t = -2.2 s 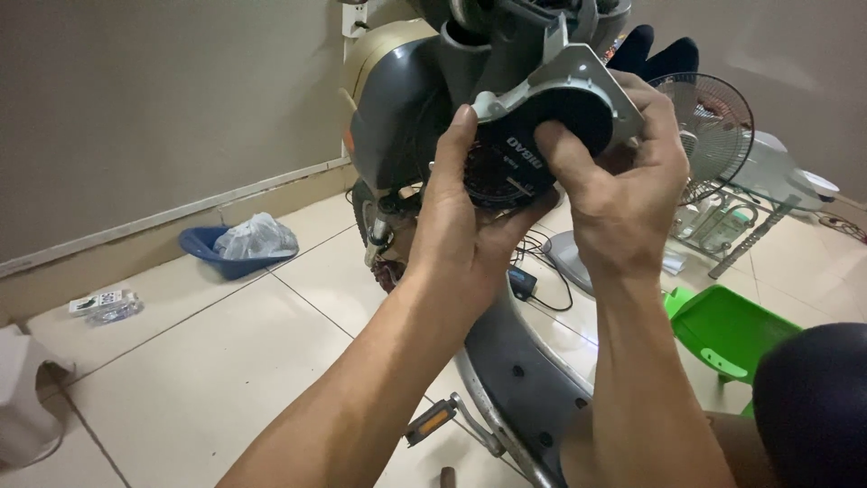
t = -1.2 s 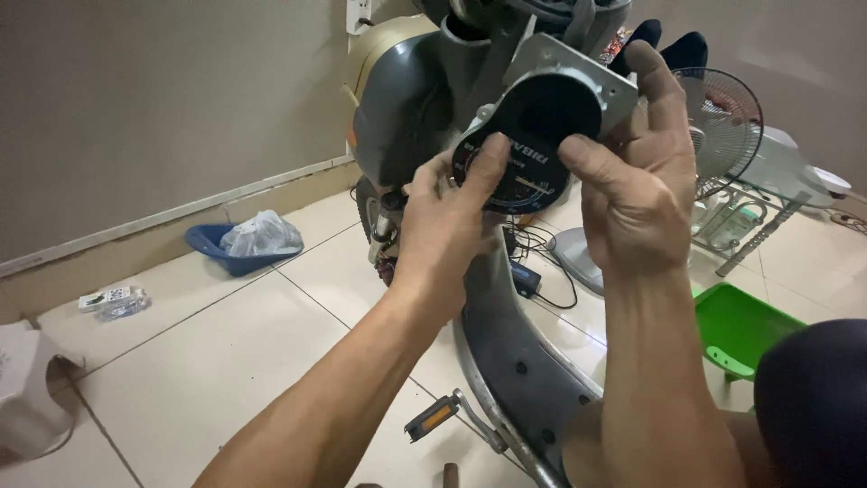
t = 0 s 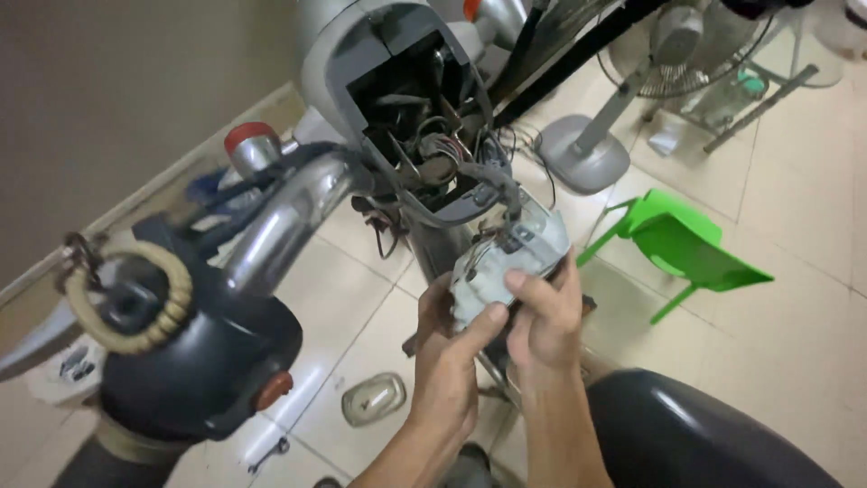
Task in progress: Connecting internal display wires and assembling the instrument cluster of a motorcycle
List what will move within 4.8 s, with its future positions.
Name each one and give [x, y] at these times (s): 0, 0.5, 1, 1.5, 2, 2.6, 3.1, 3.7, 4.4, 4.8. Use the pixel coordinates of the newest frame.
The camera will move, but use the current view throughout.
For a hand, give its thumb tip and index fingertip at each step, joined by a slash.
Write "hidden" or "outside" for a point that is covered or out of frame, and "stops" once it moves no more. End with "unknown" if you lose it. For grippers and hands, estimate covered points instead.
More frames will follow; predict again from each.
instrument cluster with black dial and white housing: [509, 260] [554, 275] [539, 252] [554, 253] [567, 258] [573, 252] [578, 256] [576, 254] [593, 259] [613, 242]
gray wire harness with connector: [509, 201] [509, 201] [508, 192] [527, 223] [540, 230] [545, 230] [548, 204] [539, 211] [524, 219] [530, 204]
left hand: [498, 309]/[457, 276] [542, 257]/[510, 236] [544, 251]/[502, 215] [547, 275]/[522, 242] [561, 263]/[537, 242] [566, 266]/[538, 242] [570, 242]/[537, 232] [559, 245]/[545, 247] [557, 284]/[548, 259] [552, 260]/[564, 243]
right hand: [511, 275]/[526, 226] [570, 297]/[549, 234] [564, 305]/[540, 242] [564, 308]/[543, 203] [580, 309]/[572, 214] [582, 302]/[565, 203] [584, 297]/[566, 227] [594, 301]/[568, 232] [609, 265]/[609, 174] [638, 234]/[668, 192]

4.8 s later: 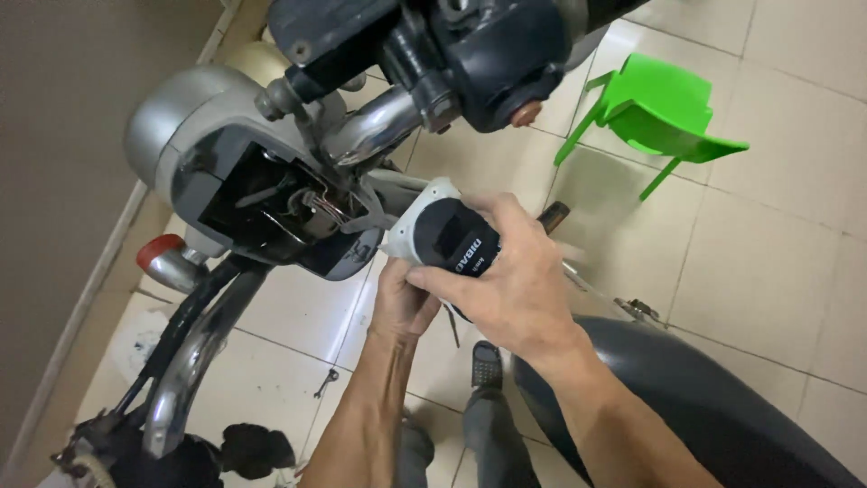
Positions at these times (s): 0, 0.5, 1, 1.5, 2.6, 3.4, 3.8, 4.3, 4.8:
instrument cluster with black dial and white housing: [447, 240] [446, 241] [442, 247] [440, 249] [438, 253] [442, 239] [439, 245] [437, 250] [434, 254]
gray wire harness with connector: [373, 221] [377, 223] [368, 219] [368, 221] [365, 217] [366, 215] [361, 219] [360, 224] [357, 232]
left hand: [420, 249]/[435, 224] [431, 254]/[437, 218] [421, 255]/[420, 228] [414, 252]/[419, 228] [409, 249]/[418, 226] [422, 255]/[418, 227] [418, 262]/[420, 246] [419, 271]/[417, 248] [419, 269]/[418, 242]
right hand: [415, 273]/[463, 206] [427, 282]/[460, 203] [436, 310]/[451, 196] [445, 307]/[447, 203] [444, 305]/[444, 206] [437, 282]/[456, 201] [434, 292]/[454, 207] [435, 303]/[451, 205] [432, 306]/[448, 210]

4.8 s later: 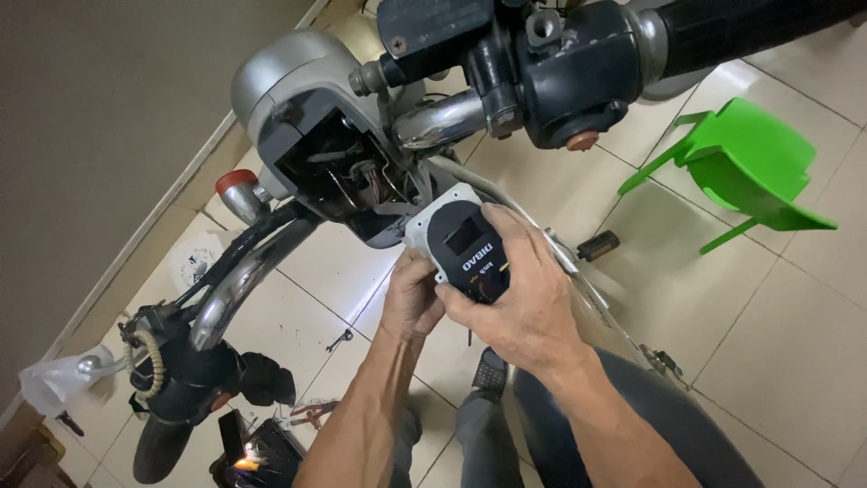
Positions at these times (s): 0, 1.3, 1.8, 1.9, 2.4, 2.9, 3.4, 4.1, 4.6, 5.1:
instrument cluster with black dial and white housing: [462, 247] [466, 246] [461, 246] [457, 249] [445, 255] [434, 263] [429, 267] [437, 282] [436, 295] [423, 310]
gray wire harness with connector: [398, 209] [401, 198] [394, 199] [390, 198] [384, 202] [367, 211] [359, 217] [357, 227] [335, 249] [335, 249]
left hand: [445, 257]/[451, 232] [443, 243]/[447, 232] [439, 239]/[444, 229] [433, 239]/[441, 232] [428, 237]/[438, 239] [432, 239]/[431, 247] [432, 261]/[428, 255] [431, 263]/[431, 258] [376, 267]/[401, 254] [411, 289]/[407, 267]
right hand: [445, 292]/[484, 209] [444, 292]/[486, 210] [437, 298]/[480, 215] [426, 308]/[478, 215] [413, 312]/[466, 227] [386, 318]/[461, 232] [382, 324]/[455, 239] [384, 331]/[463, 250] [388, 343]/[461, 252] [399, 334]/[453, 270]

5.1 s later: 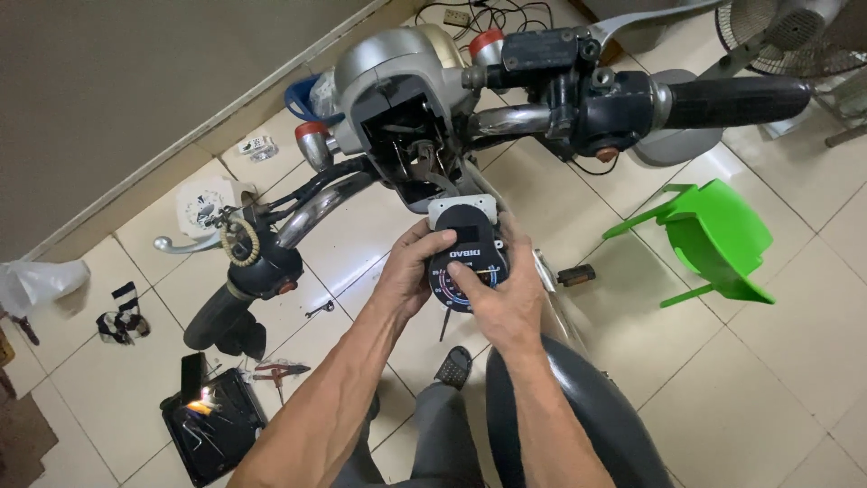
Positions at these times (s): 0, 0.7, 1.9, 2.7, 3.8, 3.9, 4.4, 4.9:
instrument cluster with black dial and white housing: [465, 253] [444, 243] [378, 265] [383, 262] [388, 266] [388, 268] [390, 266] [408, 271]
gray wire harness with connector: [442, 184] [442, 184] [398, 205] [401, 208] [407, 210] [407, 211] [402, 210] [400, 215]
left hand: [461, 235]/[456, 222] [422, 217]/[407, 227] [358, 221]/[417, 233] [369, 214]/[428, 224] [370, 219]/[418, 226] [373, 222]/[417, 227] [377, 227]/[411, 229] [396, 235]/[423, 244]
right hand: [449, 262]/[494, 230] [433, 290]/[462, 235] [426, 232]/[412, 205] [422, 216]/[411, 194] [417, 236]/[433, 209] [423, 233]/[433, 214] [420, 226]/[425, 220] [419, 221]/[423, 208]

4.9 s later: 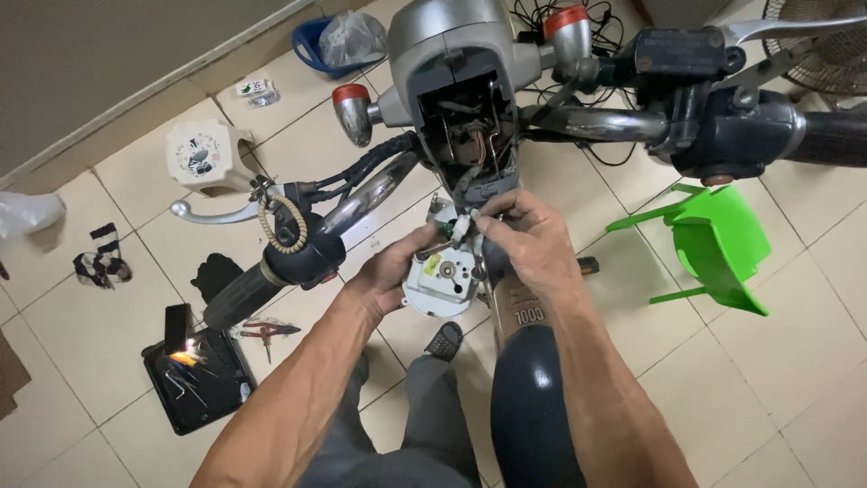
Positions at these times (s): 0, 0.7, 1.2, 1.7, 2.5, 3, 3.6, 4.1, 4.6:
gray wire harness with connector: [463, 218] [467, 227] [468, 230] [463, 233] [451, 232] [453, 233] [452, 233] [452, 228] [456, 224]
left hand: [433, 226]/[458, 238] [461, 242]/[463, 239] [466, 247]/[454, 242] [461, 251]/[451, 246] [448, 238]/[443, 239] [446, 234]/[441, 241] [448, 235]/[442, 237] [457, 243]/[444, 238] [448, 234]/[441, 229]
right hand: [474, 222]/[478, 208] [480, 229]/[477, 222] [478, 230]/[476, 222] [478, 232]/[472, 223] [463, 234]/[461, 228] [466, 231]/[462, 223] [468, 234]/[463, 227] [451, 243]/[462, 221] [473, 235]/[462, 219]

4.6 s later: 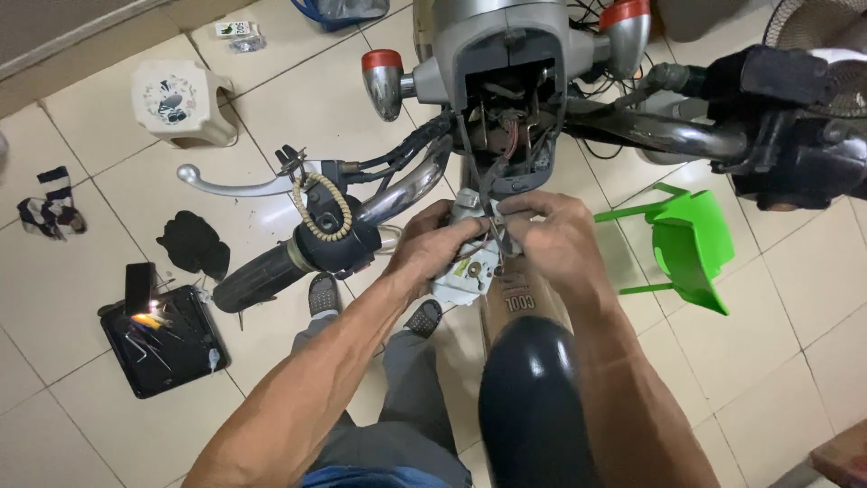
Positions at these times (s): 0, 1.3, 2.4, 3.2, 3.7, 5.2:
instrument cluster with black dial and white housing: [467, 255] [471, 255] [475, 253] [474, 252] [478, 254] [487, 259]
left hand: [490, 225]/[472, 216] [482, 236]/[472, 235] [496, 210]/[481, 214] [496, 215]/[480, 214] [484, 212]/[475, 194] [494, 214]/[484, 189]
right hand: [511, 227]/[496, 208] [508, 221]/[506, 206] [501, 204]/[504, 197] [497, 222]/[508, 197] [503, 220]/[515, 200] [515, 218]/[515, 206]

